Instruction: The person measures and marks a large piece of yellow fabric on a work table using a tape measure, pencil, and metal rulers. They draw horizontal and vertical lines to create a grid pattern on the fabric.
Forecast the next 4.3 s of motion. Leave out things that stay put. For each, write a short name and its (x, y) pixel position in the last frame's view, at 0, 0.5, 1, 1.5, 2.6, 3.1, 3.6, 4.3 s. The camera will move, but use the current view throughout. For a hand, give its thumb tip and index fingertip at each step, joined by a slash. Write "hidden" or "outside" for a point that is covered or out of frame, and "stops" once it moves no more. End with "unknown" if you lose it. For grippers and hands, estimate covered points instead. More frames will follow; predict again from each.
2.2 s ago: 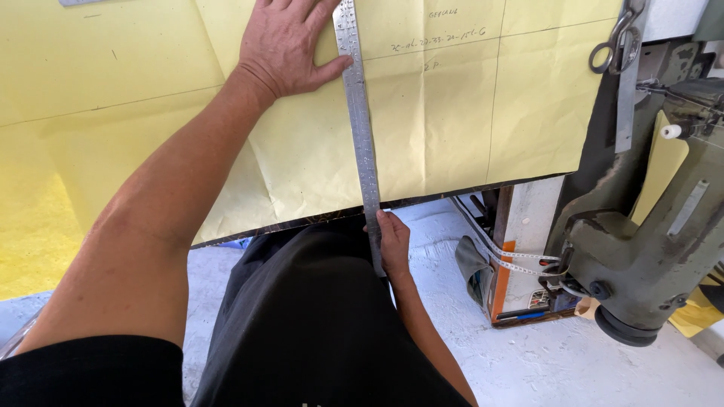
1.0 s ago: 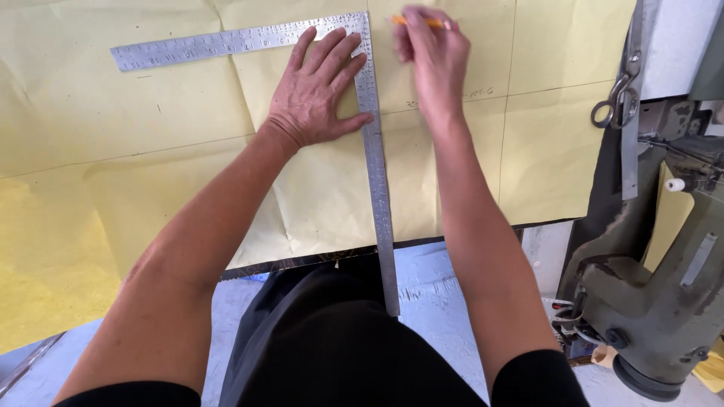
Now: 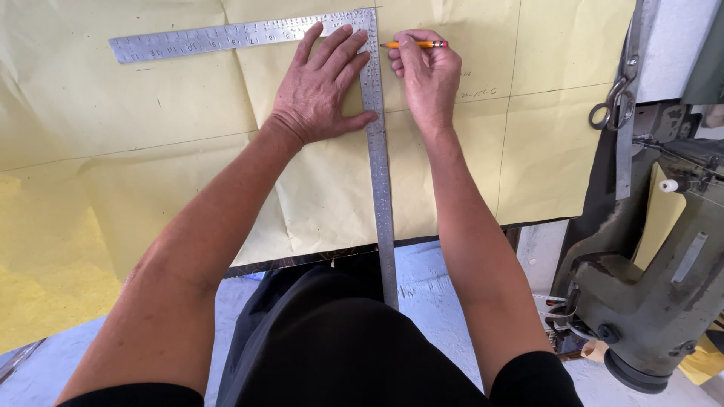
L-shaped metal square ruler: (374, 119) (374, 121) (380, 126) (455, 105) (40, 245) (72, 227) (65, 223) (99, 118)
orange pencil: (419, 44) (401, 59) hidden hidden hidden hidden hidden hidden
left hand: (377, 118)/(365, 53) (375, 115)/(364, 51) (378, 119)/(368, 50) (103, 245)/(49, 245) (75, 232)/(28, 234) (89, 224)/(32, 213) (103, 209)/(43, 236) (116, 149)/(63, 110)
right hand: (402, 36)/(394, 39) (404, 53)/(400, 61) (382, 275)/(396, 263) (443, 262)/(453, 256) (226, 233)/(199, 212) (266, 214)/(258, 203) (287, 222)/(277, 196) (251, 308)/(253, 324)

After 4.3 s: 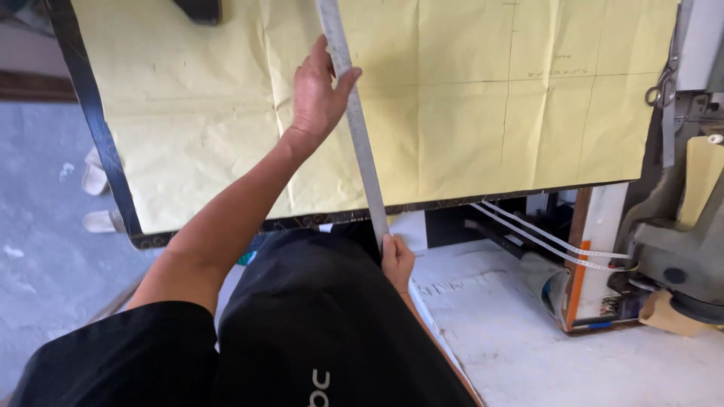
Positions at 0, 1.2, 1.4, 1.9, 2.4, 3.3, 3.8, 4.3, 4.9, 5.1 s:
L-shaped metal square ruler: (340, 57) (358, 90) (359, 88) (358, 82) (355, 83) (377, 37) (392, 101) (400, 81) (174, 79) (177, 99)
orange pencil: hidden (387, 234) (391, 232) (409, 105) hidden hidden hidden hidden hidden (235, 255)
black stone pattern weight: (200, 9) (200, 9) (200, 9) (200, 9) (200, 9) (200, 9) outside outside (259, 8) hidden
right hand: (390, 239)/(387, 256) (378, 230)/(375, 230) (383, 227)/(377, 226) (409, 105)/(402, 98) (370, 42)/(380, 62) (391, 212)/(386, 230) (360, 255)/(354, 284) (325, 262)/(313, 290) (236, 241)/(238, 263) (220, 242)/(231, 265)

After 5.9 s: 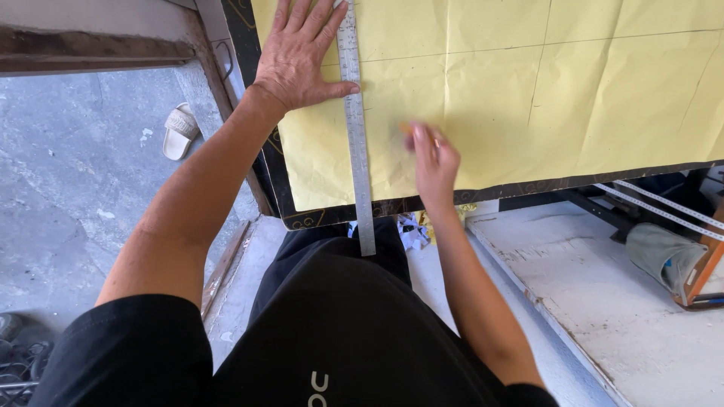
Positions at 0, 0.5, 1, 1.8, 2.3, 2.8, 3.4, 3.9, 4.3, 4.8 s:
L-shaped metal square ruler: (350, 70) (351, 78) (352, 79) (318, 79) (319, 79) (319, 79) (328, 55) outside (399, 106) (452, 120)
orange pencil: (412, 131) (396, 88) (376, 33) (399, 176) (373, 91) (337, 52) hidden hidden hidden hidden
left hand: (362, 91)/(343, 3) (358, 98)/(342, 11) (359, 96)/(342, 13) (324, 102)/(308, 12) (326, 102)/(308, 12) (327, 101)/(306, 13) (314, 87)/(286, 20) (341, 169)/(330, 145) (418, 156)/(385, 153) (449, 114)/(389, 118)

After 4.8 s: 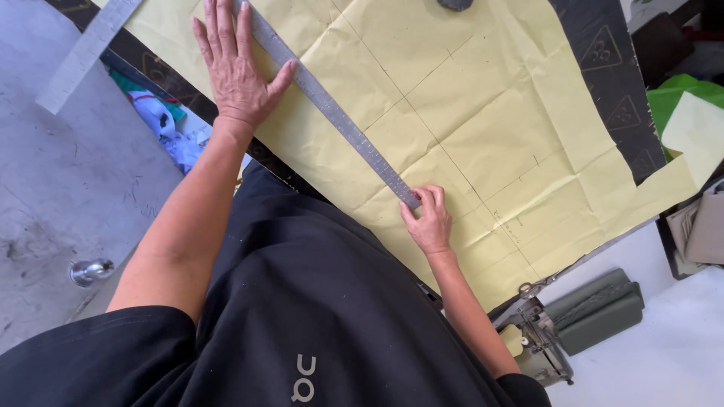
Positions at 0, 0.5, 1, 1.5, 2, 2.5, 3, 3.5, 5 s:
L-shaped metal square ruler: (297, 74) (302, 76) (304, 80) (301, 78) (289, 57) (292, 58) (310, 79) (311, 79) (292, 66)
left hand: (297, 59)/(246, 1) (294, 59)/(248, 6) (296, 60)/(253, 13) (295, 58)/(246, 10) (301, 62)/(248, 1) (303, 63)/(251, 3) (310, 67)/(254, 2) (311, 68)/(254, 2) (310, 81)/(247, 7)
right hand: (403, 204)/(413, 194) (403, 201)/(413, 192) (408, 201)/(415, 191) (407, 198)/(414, 191) (405, 202)/(415, 197) (406, 203)/(415, 197) (406, 203)/(417, 195) (405, 205)/(416, 197) (345, 104)/(341, 105)

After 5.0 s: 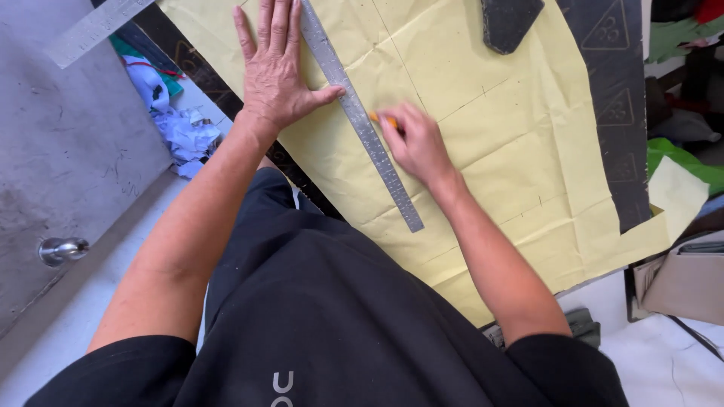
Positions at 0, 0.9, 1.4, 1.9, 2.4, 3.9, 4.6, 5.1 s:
L-shaped metal square ruler: (334, 70) (321, 30) (311, 22) (310, 58) outside outside outside outside
orange pencil: (387, 121) (423, 79) outside hidden hidden (524, 186) (515, 188) (523, 189)
left hand: (351, 89)/(298, 1) (351, 59)/outside (345, 60)/outside (336, 87)/(277, 1) (425, 6)/outside outside outside outside
right hand: (382, 119)/(377, 119) (421, 76)/(416, 71) outside (413, 214)/(432, 196) (481, 165)/(497, 162) (519, 158)/(536, 158) (513, 159)/(526, 161) (508, 169)/(530, 160)

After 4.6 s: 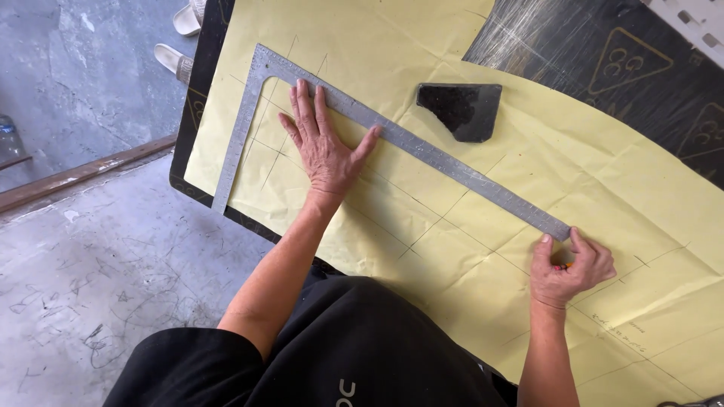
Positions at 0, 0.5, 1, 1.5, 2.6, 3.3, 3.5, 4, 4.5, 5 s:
L-shaped metal square ruler: (368, 119) (370, 119) (365, 113) (352, 109) (350, 117) (352, 116) (365, 119) (378, 178) (423, 231) (423, 231)
orange pencil: (563, 267) (581, 265) (453, 100) (331, 72) (338, 92) (305, 75) hidden hidden hidden (330, 311)
long metal ruler: outside outside outside outside outside outside outside outside (718, 381) outside
left hand: (379, 127)/(319, 87) (384, 127)/(317, 86) (397, 131)/(320, 82) (389, 141)/(321, 89) (382, 141)/(314, 92) (382, 144)/(318, 90) (301, 117)/(272, 91) (270, 133)/(258, 124) (340, 246)/(334, 245) (372, 300)/(370, 295)
right hand: (552, 234)/(572, 231) (555, 241)/(581, 228) (444, 107)/(445, 101) (321, 72)/(322, 70) (329, 94)/(325, 83) (287, 57)/(292, 72) (455, 185)/(459, 181) (471, 312)/(490, 314) outside outside

